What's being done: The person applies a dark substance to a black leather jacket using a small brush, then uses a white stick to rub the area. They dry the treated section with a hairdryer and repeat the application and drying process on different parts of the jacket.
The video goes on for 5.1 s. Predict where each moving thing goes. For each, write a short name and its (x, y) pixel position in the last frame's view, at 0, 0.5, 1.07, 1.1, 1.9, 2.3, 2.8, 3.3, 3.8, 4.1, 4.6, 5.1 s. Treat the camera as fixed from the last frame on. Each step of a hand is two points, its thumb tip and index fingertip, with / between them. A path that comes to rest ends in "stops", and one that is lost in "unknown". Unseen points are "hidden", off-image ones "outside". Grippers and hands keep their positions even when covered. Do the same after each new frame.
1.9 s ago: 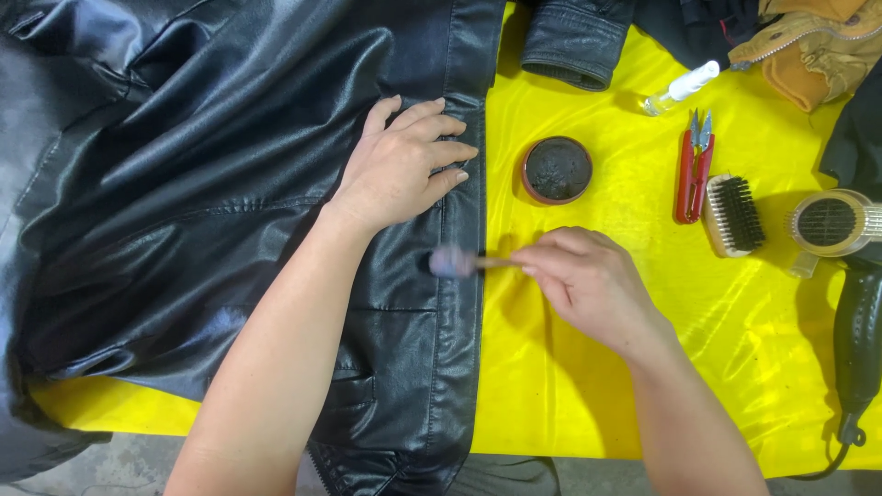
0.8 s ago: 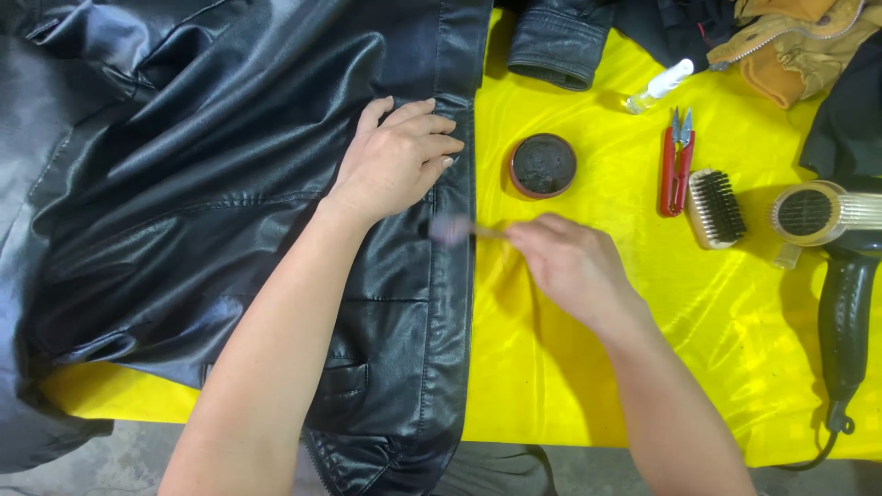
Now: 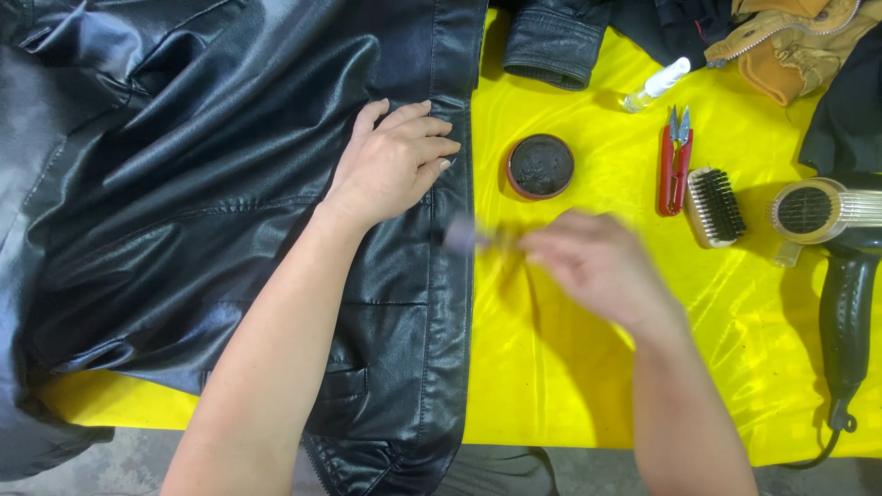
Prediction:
small sponge-tipped applicator brush: (504, 242) (580, 183) (525, 261) (524, 268) (600, 188) (515, 291) (493, 269) (485, 286) (478, 268) (474, 265) (514, 266) (584, 285)
left hand: (445, 160)/(452, 151) (448, 160)/(454, 150) (449, 163)/(453, 150) (449, 164)/(453, 151) (461, 415)/(457, 367) (458, 402)/(453, 370) stops
right hand: (536, 252)/(523, 249) (603, 199)/(591, 190) (547, 258)/(535, 252) (545, 263)/(534, 257) (628, 202)/(614, 184) (554, 280)/(537, 264) (527, 261)/(504, 249) (510, 274)/(496, 265) (501, 259)/(490, 250) (495, 258)/(488, 253) (537, 260)/(534, 252) (649, 99)/(720, 57)

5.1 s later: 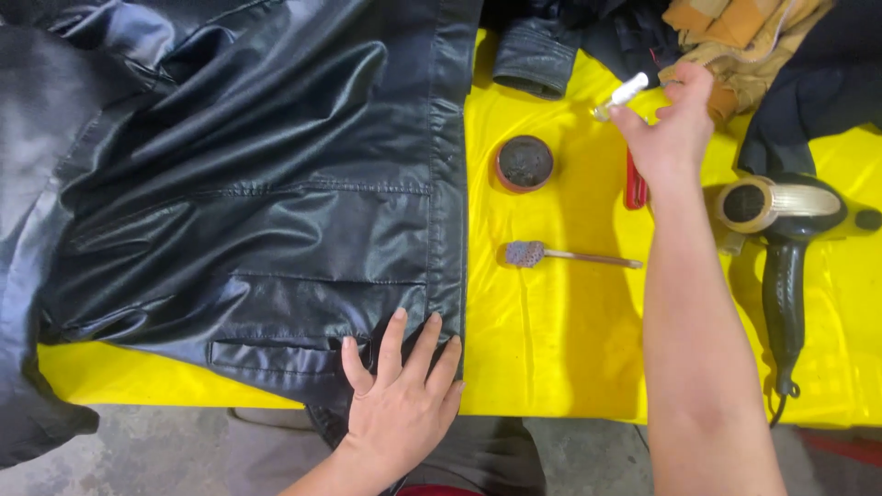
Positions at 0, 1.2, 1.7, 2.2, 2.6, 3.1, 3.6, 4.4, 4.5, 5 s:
small white-topped spray bottle: (620, 96) (467, 233) (486, 264) (480, 260) (471, 255) (470, 269) (474, 233) (464, 243) (464, 251) (504, 249)
left hand: (454, 379)/(451, 347) (453, 379)/(450, 346) (455, 380)/(451, 344) (433, 213)/(445, 190) (440, 184)/(435, 169) (439, 172)/(441, 162) (432, 182)/(437, 168) stops
right hand: (614, 109)/(669, 75) (459, 239)/(450, 208) (472, 268)/(463, 240) (472, 261)/(473, 230) (458, 256)/(454, 229) (461, 270)/(456, 246) (460, 241)/(453, 214) (455, 242)/(449, 218) (453, 244)/(446, 226) (487, 257)/(489, 218)

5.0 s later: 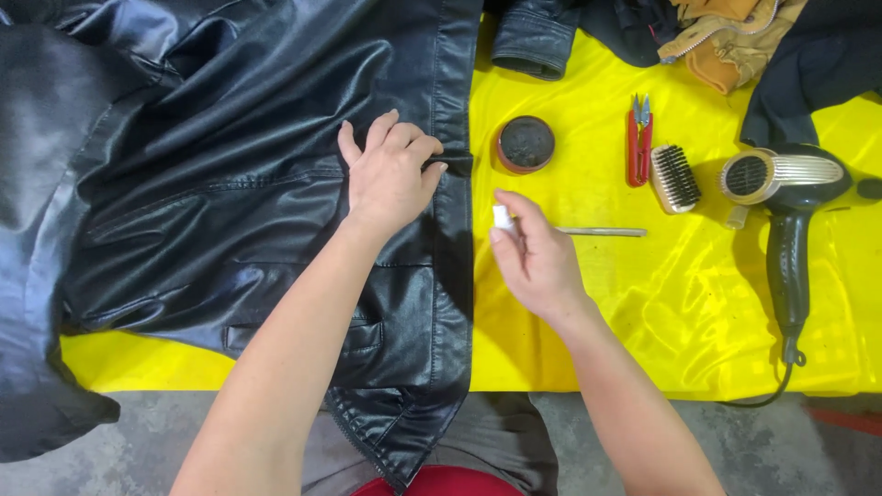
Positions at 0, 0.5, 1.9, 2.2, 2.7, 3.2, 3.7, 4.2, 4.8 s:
small white-topped spray bottle: (506, 223) (504, 234) (634, 88) (609, 86) stops
black and gold hair dryer: (791, 183) (791, 183) (791, 183) (791, 183) (791, 183) (800, 180) (811, 188) (741, 307) (684, 333)
left hand: (436, 166)/(438, 152) (438, 164)/(440, 150) (442, 160)/(442, 148) (440, 162)/(440, 153) (442, 161)/(441, 150) (451, 170)/(449, 145) (446, 206)/(444, 165) (441, 207)/(440, 170) (439, 210)/(442, 172)
right hand: (489, 233)/(489, 193) (498, 245)/(493, 194) (627, 84)/(634, 63) (598, 90)/(607, 72) (650, 157)/(682, 111) (770, 269)/(802, 267) (781, 269)/(811, 269) (784, 438)/(728, 368) (673, 426)/(646, 393)

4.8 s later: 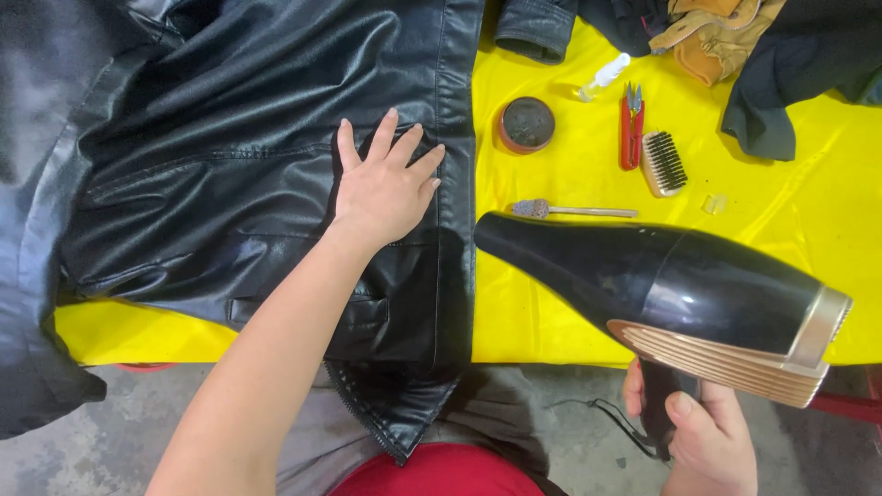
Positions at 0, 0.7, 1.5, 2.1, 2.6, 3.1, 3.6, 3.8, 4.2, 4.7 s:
black and gold hair dryer: (675, 303) (667, 293) (684, 277) (688, 286) (706, 303) (663, 262) (665, 263) (661, 252) (661, 268) (697, 266)
right hand: (666, 386)/(640, 359) (688, 353)/(622, 362) (709, 365)/(643, 345) (723, 363)/(643, 344) (710, 369)/(651, 348) (688, 348)/(635, 325) (685, 339)/(635, 318) (683, 320)/(624, 323) (687, 336)/(629, 342) (718, 347)/(644, 340)

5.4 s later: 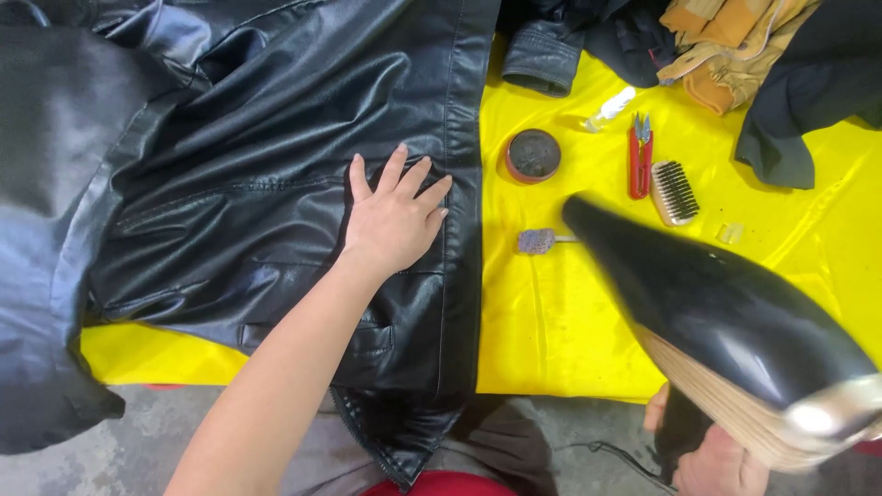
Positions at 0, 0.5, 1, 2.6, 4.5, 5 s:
black and gold hair dryer: (722, 329) (702, 320) (710, 338) (661, 362) (799, 174) (799, 174)
left hand: (450, 209)/(453, 177) (449, 210)/(452, 177) (450, 206)/(452, 175) (449, 208)/(453, 176) (438, 198)/(444, 172) (470, 157)/(463, 119)
right hand: (671, 399)/(651, 419) (723, 374)/(653, 394) (725, 433)/(650, 386) (657, 388)/(638, 421) (701, 210)/(748, 183) (410, 334)/(407, 251)

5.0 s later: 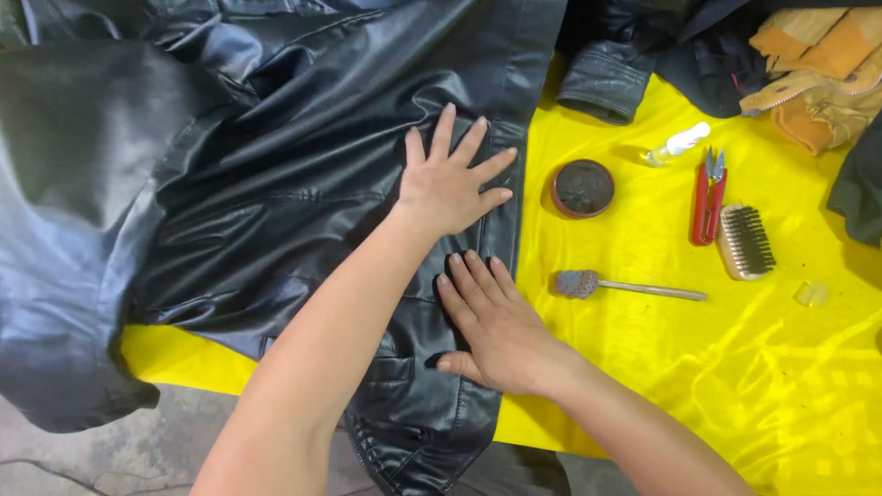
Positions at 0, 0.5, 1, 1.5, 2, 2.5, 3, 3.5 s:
small sponge-tipped applicator brush: (623, 287) (623, 287) (623, 287) (623, 287) (623, 287) (624, 289) (658, 295) (658, 295)
left hand: (514, 194)/(510, 151) (545, 221)/(542, 163) (540, 174)/(538, 126) (533, 236)/(533, 179) (481, 387)/(492, 340) outside/(469, 442) (438, 486)/(467, 425) outside/(439, 438)
right hand: (431, 373)/(437, 285) (427, 377)/(431, 289) (420, 382)/(426, 297) (419, 379)/(424, 288) (489, 328)/(479, 297) (621, 289)/(613, 270) (481, 311)/(502, 242) (467, 299)/(483, 238)

